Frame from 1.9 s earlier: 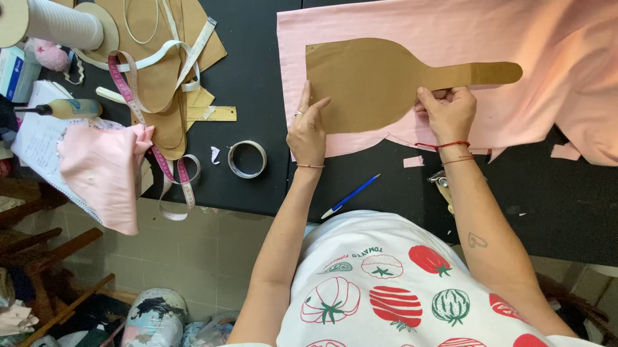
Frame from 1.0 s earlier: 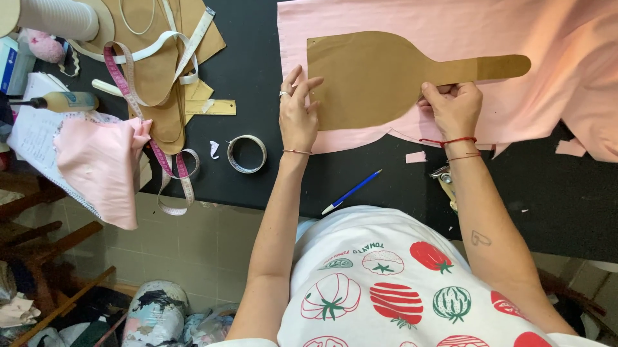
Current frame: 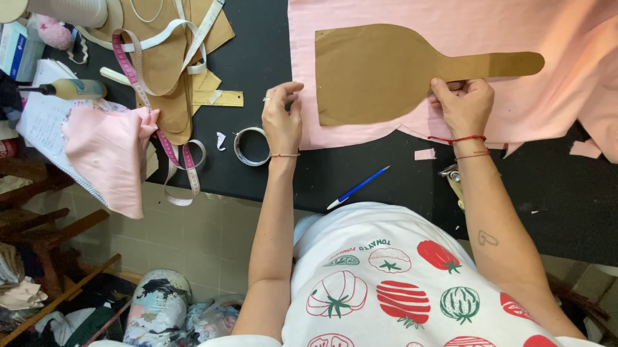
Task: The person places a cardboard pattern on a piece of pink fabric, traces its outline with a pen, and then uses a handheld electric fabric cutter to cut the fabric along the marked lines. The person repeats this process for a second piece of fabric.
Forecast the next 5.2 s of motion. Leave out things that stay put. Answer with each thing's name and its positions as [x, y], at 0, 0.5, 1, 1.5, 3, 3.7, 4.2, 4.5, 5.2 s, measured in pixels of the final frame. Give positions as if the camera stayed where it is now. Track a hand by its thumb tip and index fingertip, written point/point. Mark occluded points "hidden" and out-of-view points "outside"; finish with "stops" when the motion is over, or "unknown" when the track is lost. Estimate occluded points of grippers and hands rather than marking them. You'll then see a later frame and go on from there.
brown paddle-shaped cardboard pattern: [386, 73] [380, 77] [381, 76] [381, 76] [373, 64] [378, 57] [364, 46] [363, 44] [383, 43]
left hand: [297, 102]/[301, 88] [315, 119]/[308, 104] [314, 117]/[305, 103] [313, 118]/[308, 104] [306, 118]/[296, 83] [318, 87]/[320, 87] [324, 53]/[299, 40] [327, 49]/[302, 38] [297, 47]/[316, 39]
right hand: [434, 81]/[441, 85] [430, 84]/[436, 88] [430, 85]/[437, 94] [431, 86]/[436, 92] [358, 136]/[354, 87] [371, 119]/[360, 84] [372, 62]/[397, 31] [371, 62]/[401, 28] [411, 45]/[418, 33]

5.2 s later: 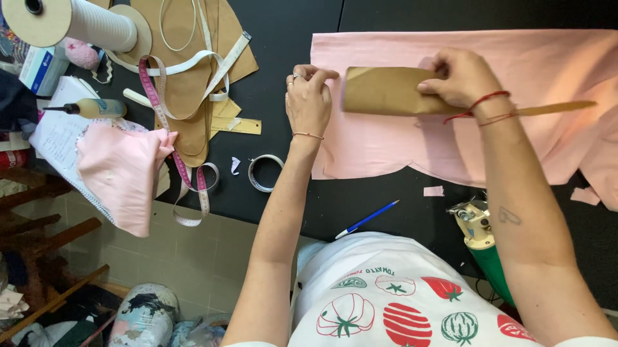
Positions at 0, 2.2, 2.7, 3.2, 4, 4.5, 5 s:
brown paddle-shaped cardboard pattern: [401, 92] [347, 87] stops
large pink fabric: [521, 92] [554, 115] [528, 7] [541, 30] [617, 113] [554, 2] [614, 126]
left hand: [316, 84]/[334, 79] [578, 170]/outside outside [467, 75]/[465, 68] [449, 99]/[466, 71] outside [470, 153]/[381, 138]

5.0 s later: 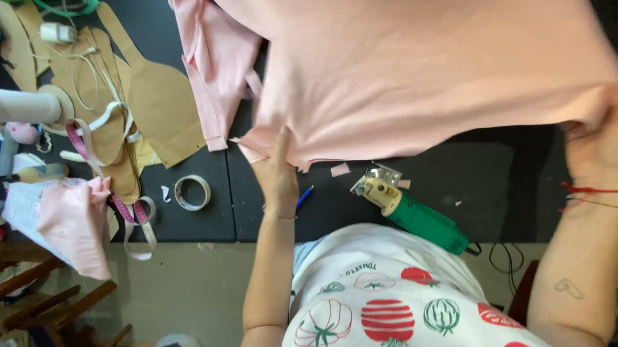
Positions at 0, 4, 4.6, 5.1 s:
large pink fabric: [406, 67] [376, 68] [400, 82] outside
left hand: [286, 126]/[231, 135] [290, 155]/[300, 172] [284, 161]/[286, 151] [164, 70]/[150, 19]
right hand: [575, 103]/[591, 105] [516, 123]/[512, 126] [533, 142]/[527, 124] unknown

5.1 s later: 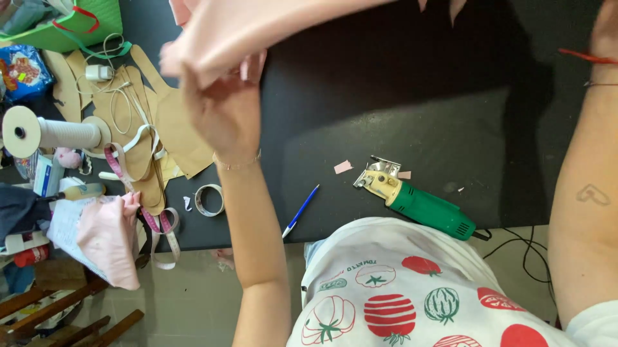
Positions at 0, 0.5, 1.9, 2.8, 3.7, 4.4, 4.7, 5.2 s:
large pink fabric: [280, 19] [403, 97] [396, 73] [383, 67] [380, 69] [357, 48] [363, 39] [363, 39]
left hand: [191, 73]/[181, 42] [300, 199]/[283, 186] [288, 84]/[287, 100] [369, 111]/[368, 85] [237, 65]/[240, 79] [207, 44]/[166, 31] [358, 76]/[364, 50] [381, 99]/[369, 69]

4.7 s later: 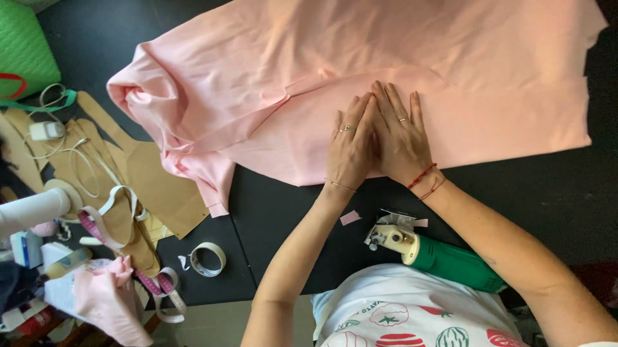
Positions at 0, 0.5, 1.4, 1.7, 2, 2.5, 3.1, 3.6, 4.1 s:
brown paddle-shaped cardboard pattern: [162, 188] [162, 188] [108, 249] [361, 225] [374, 141] [368, 130] [361, 124] stops
left hand: [360, 127]/[366, 99] [390, 146]/[373, 115] [116, 279]/[104, 293] [299, 271]/[298, 272] [304, 139]/[287, 134] [304, 124]/[302, 106] [390, 154]/[371, 128] [391, 157]/[366, 126] [391, 158]/[361, 130]
right hand: [362, 133]/[371, 95] [436, 149]/[467, 106] [385, 170]/[390, 137] [401, 194]/[483, 131] [469, 135]/[482, 125] [459, 107]/[466, 105] [446, 107]/[453, 107] [495, 110]/[507, 107] [517, 101]/[529, 98]

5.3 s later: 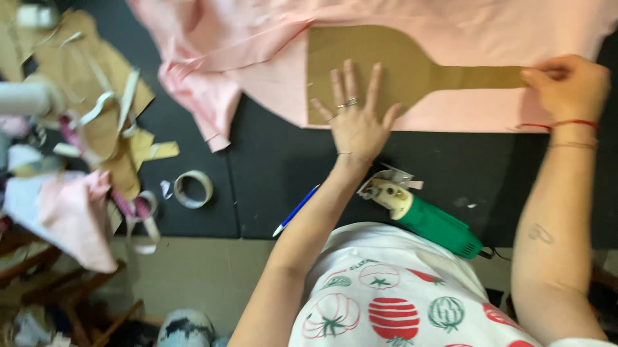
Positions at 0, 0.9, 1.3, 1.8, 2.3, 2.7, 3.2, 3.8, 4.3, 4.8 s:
blue pen with white cap: [295, 211] [295, 211] [295, 211] [285, 206] [264, 193] [225, 257] outside [124, 346] [350, 184] [273, 81]
small pink fabric scrap: [347, 167] [347, 167] [347, 167] [347, 167] [423, 170] [416, 173] [162, 299] hidden hidden hidden
left hand: [401, 108]/[377, 68] [388, 108]/[358, 71] [331, 122]/[338, 106] [293, 207]/[279, 206] [276, 192]/[279, 189] [242, 248]/[245, 241] outside [163, 323]/[163, 317] [317, 192]/[317, 170] [350, 128]/[343, 98]
right hand: [524, 73]/[536, 67] [531, 71]/[545, 68] [533, 65]/[537, 60] [365, 162]/[365, 158] [415, 168]/[419, 160] [418, 177]/[431, 181] [162, 302]/[164, 295] [163, 322]/[146, 320] [348, 167]/[351, 163] [289, 93]/[291, 95]

